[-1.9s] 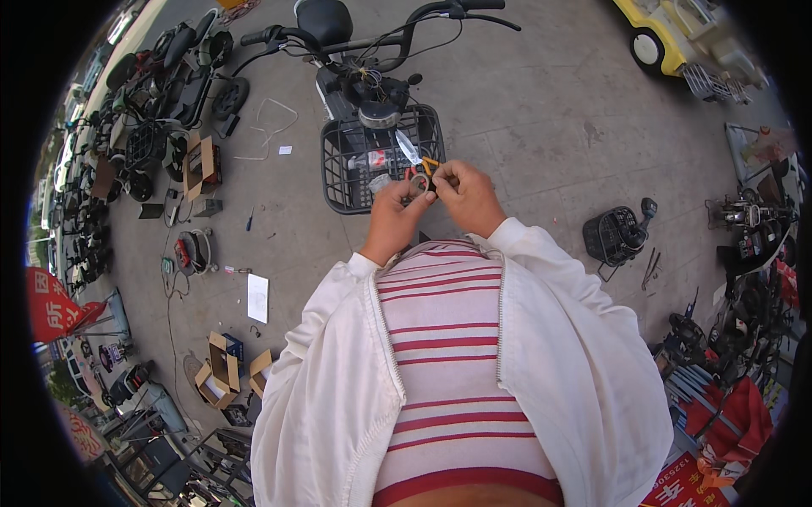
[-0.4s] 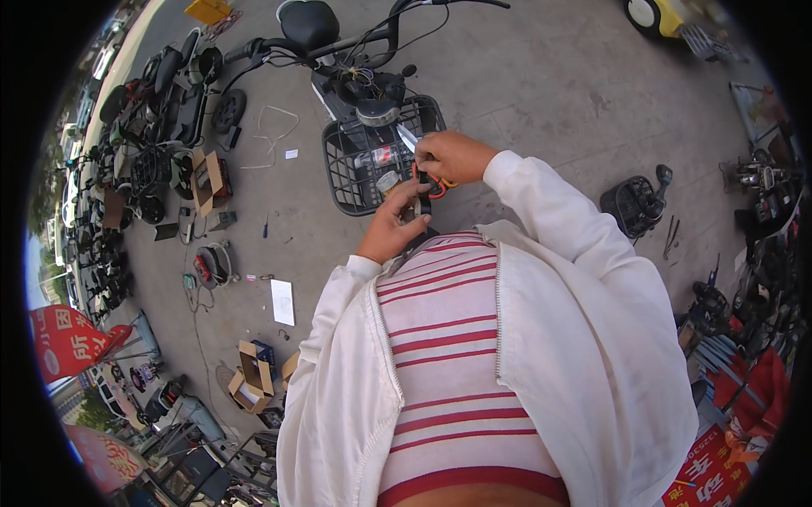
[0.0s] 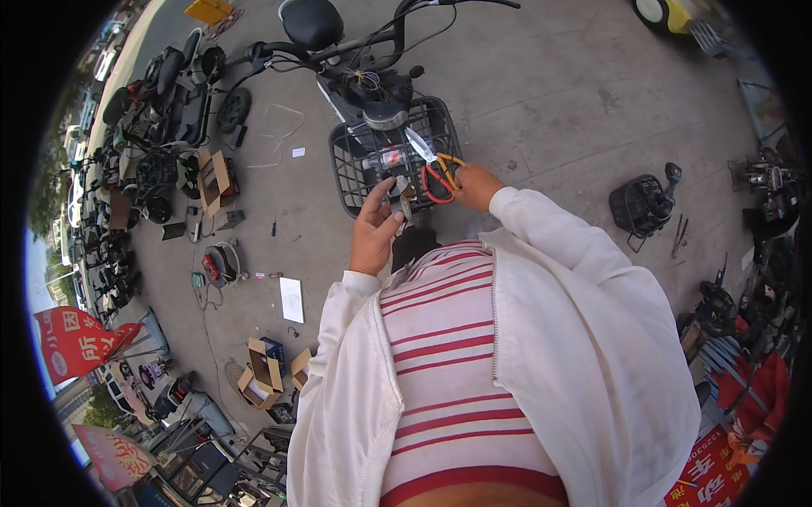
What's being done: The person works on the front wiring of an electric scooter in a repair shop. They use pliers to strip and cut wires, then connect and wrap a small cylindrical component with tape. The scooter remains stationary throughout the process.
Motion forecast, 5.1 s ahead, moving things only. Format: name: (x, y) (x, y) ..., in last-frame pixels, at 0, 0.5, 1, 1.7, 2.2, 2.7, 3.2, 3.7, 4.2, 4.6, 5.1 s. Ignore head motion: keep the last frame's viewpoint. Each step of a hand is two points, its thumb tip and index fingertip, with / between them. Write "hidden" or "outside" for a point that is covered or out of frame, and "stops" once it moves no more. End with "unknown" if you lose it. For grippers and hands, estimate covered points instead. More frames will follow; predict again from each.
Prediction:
scissors with red and yellow handles: (433, 162) (455, 177) (478, 214) (469, 216) (503, 144) (422, 158) (406, 150) stops
roll of black electrical tape: (405, 209) (385, 206) (406, 210) (415, 221) (368, 212) (359, 215) (380, 217) (380, 233) (384, 238) (371, 205) (345, 196)
strip of black tape: hidden hidden hidden hidden (357, 198) (353, 198) (391, 189) (404, 206) (395, 208) (400, 206) (416, 201)
left hand: (403, 217)/(394, 181) (377, 212)/(373, 178) (407, 225)/(409, 186) (416, 235)/(418, 195) (365, 222)/(358, 188) (359, 224)/(356, 185) (387, 232)/(392, 190) (386, 249)/(382, 197) (392, 245)/(395, 217) (369, 207)/(375, 187) (353, 198)/(341, 187)
right hand: (458, 188)/(460, 178) (471, 199)/(476, 184) (477, 233)/(501, 218) (471, 234)/(497, 220) (501, 161)/(514, 154) (431, 169)/(439, 158) (389, 176)/(393, 178) (418, 195)/(414, 200) (408, 195)/(401, 200) (416, 193)/(407, 195) (431, 189)/(417, 191)

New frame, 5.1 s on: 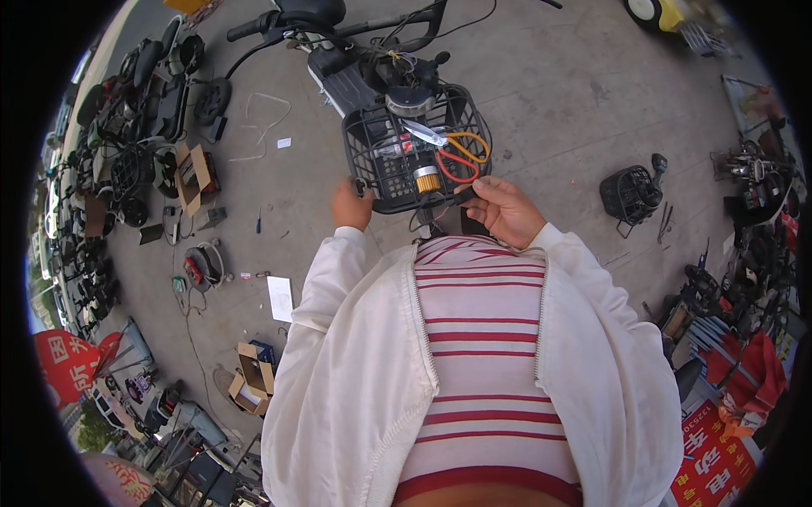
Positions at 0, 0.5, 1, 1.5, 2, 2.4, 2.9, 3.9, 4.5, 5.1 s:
strip of black tape: (463, 194) (461, 190) (462, 182) (462, 198) (458, 201) (444, 195) (439, 193) (432, 188) (440, 187) (432, 180)
left hand: (368, 190)/(353, 178) (368, 184)/(347, 173) (434, 197)/(441, 199) (452, 204)/(449, 205) (442, 204)/(450, 198) (437, 194)/(438, 180) (440, 197)/(438, 188) (426, 191)/(430, 186) (434, 193)/(434, 191) (429, 191)/(425, 186)
right hand: (479, 182)/(464, 184) (476, 177)/(461, 179) (479, 177)/(466, 178) (478, 190)/(467, 191) (465, 202)/(465, 202) (451, 192)/(450, 197) (445, 190)/(444, 196) (439, 192)/(436, 200) (453, 181)/(445, 189) (441, 192)/(441, 192)

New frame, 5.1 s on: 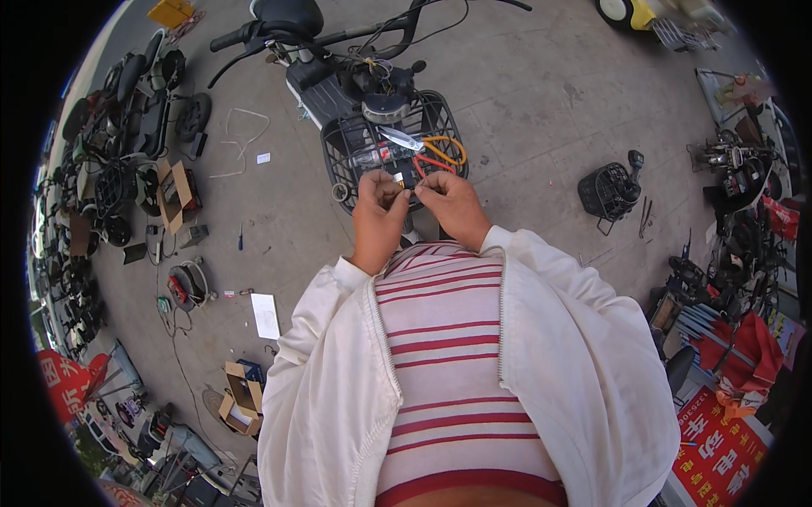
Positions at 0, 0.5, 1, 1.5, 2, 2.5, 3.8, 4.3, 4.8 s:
strip of black tape: (410, 180) (413, 195) (419, 199) (419, 209) (419, 209) (414, 208) (407, 189) (409, 198) (413, 204)
left hand: (407, 190)/(403, 186) (407, 196)/(409, 187) (412, 203)/(411, 203) (412, 209)/(415, 209) (410, 215)/(412, 207) (410, 221)/(408, 200) (405, 201)/(401, 197) (404, 202)/(403, 196) (407, 207)/(409, 209)

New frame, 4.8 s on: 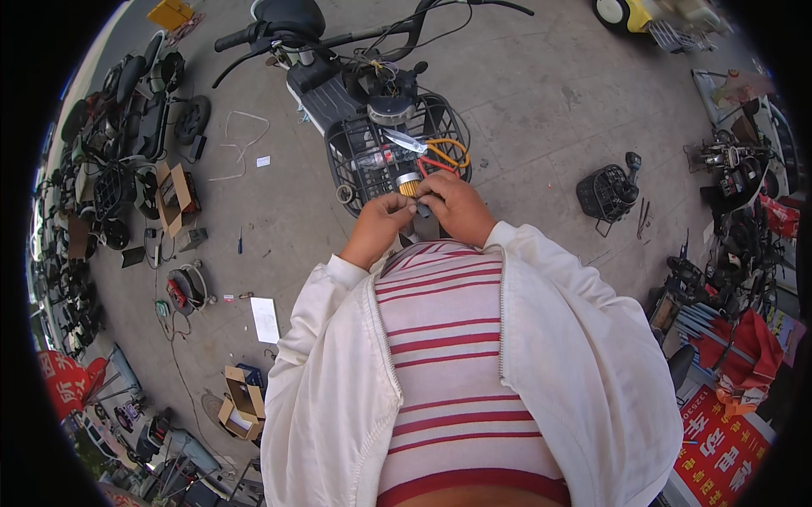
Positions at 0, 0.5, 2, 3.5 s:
right hand: (426, 198)/(424, 192) (428, 204)/(430, 211) (426, 208)/(427, 203) (433, 201)/(430, 194)

